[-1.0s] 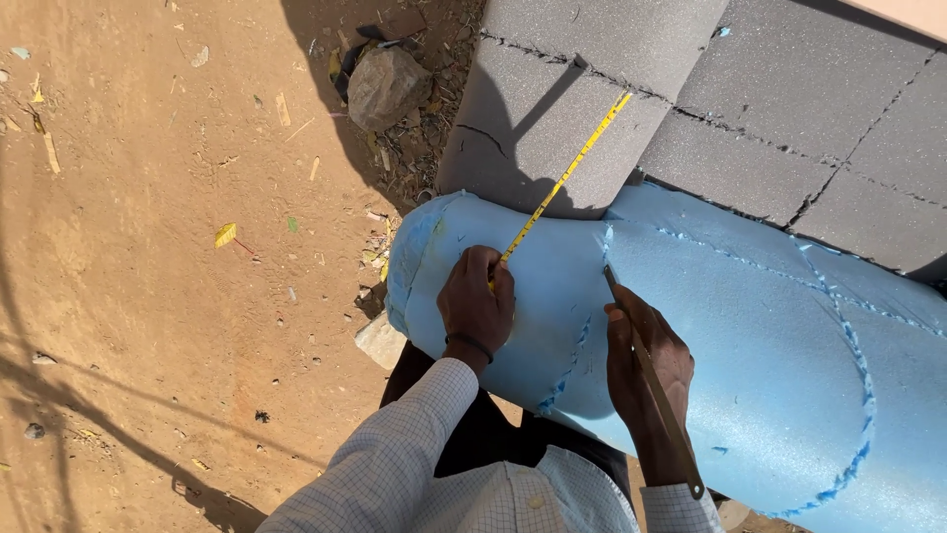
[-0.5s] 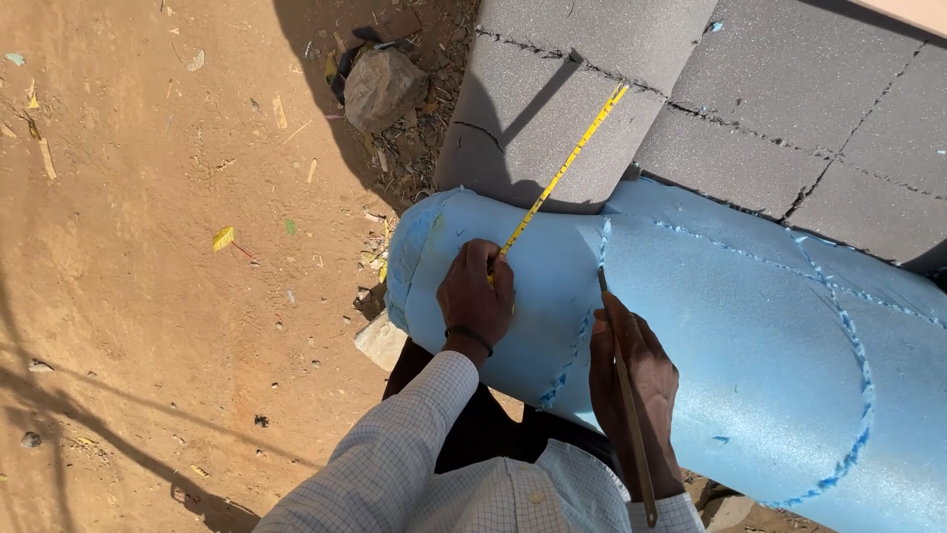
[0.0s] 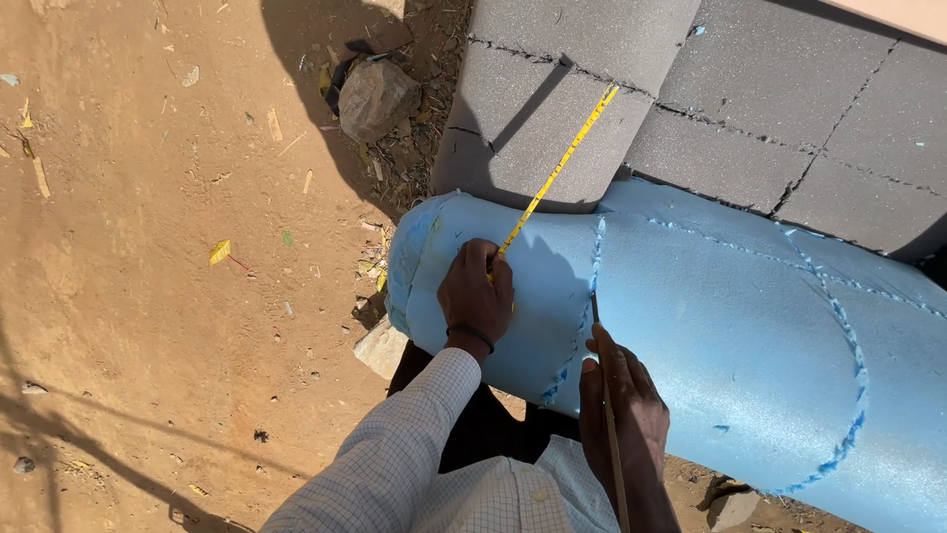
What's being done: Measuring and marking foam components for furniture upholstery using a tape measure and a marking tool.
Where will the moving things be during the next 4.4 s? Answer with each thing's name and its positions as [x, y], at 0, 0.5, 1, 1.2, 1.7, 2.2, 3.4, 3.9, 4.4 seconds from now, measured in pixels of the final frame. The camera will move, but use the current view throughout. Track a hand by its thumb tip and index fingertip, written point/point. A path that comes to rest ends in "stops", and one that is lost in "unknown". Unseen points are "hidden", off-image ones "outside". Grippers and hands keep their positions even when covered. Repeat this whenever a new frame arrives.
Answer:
yellow tape measure: [547, 184] [543, 188] [509, 204] [470, 205] [545, 232] [580, 283] [787, 422] [915, 452] [892, 448]
metal hacksaw blade: [611, 415] [595, 462] [599, 454] [585, 518] outside outside outside outside outside
left hand: [498, 257]/[494, 255] [496, 255]/[494, 254] [477, 254]/[474, 252] [445, 258]/[445, 257] [485, 282]/[483, 281] [515, 331]/[512, 324] [668, 410]/[670, 416] [778, 408]/[784, 416] [772, 410]/[780, 417]
right hand: [596, 363]/[596, 324] [587, 418]/[583, 378] [587, 392]/[584, 358] [572, 444]/[570, 408] [610, 526]/[614, 467] outside outside outside outside

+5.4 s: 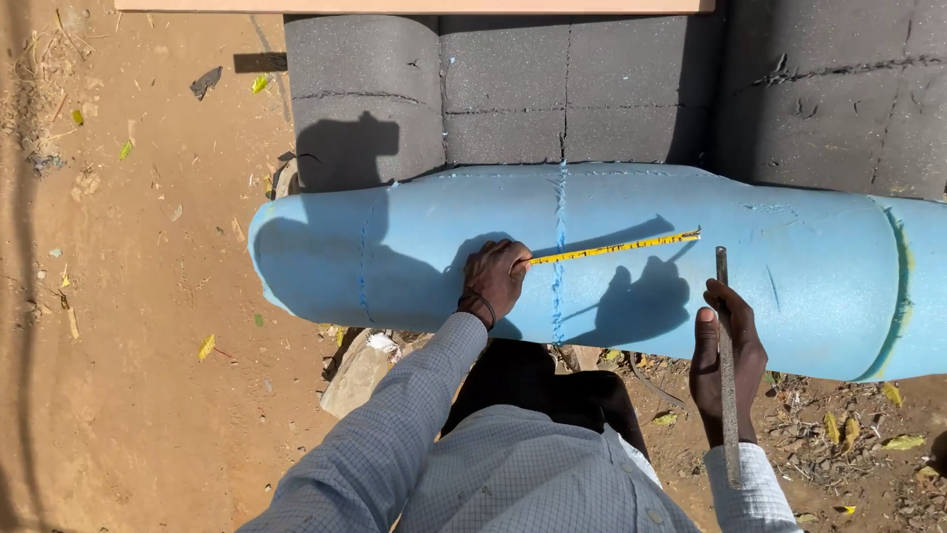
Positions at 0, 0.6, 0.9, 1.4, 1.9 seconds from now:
yellow tape measure: [607, 249] [610, 254] [623, 221] [631, 180] [635, 192]
metal hacksaw blade: [727, 366] [764, 348] [797, 329] [831, 257] [741, 193]
left hand: [525, 263]/[525, 264] [520, 263]/[524, 267] [539, 229]/[543, 232] [556, 186]/[564, 194] [564, 191]/[567, 195]
right hand: [710, 305]/[714, 285] [743, 280]/[753, 259] [786, 268]/[794, 251] [819, 207]/[817, 188] [714, 171]/[713, 168]

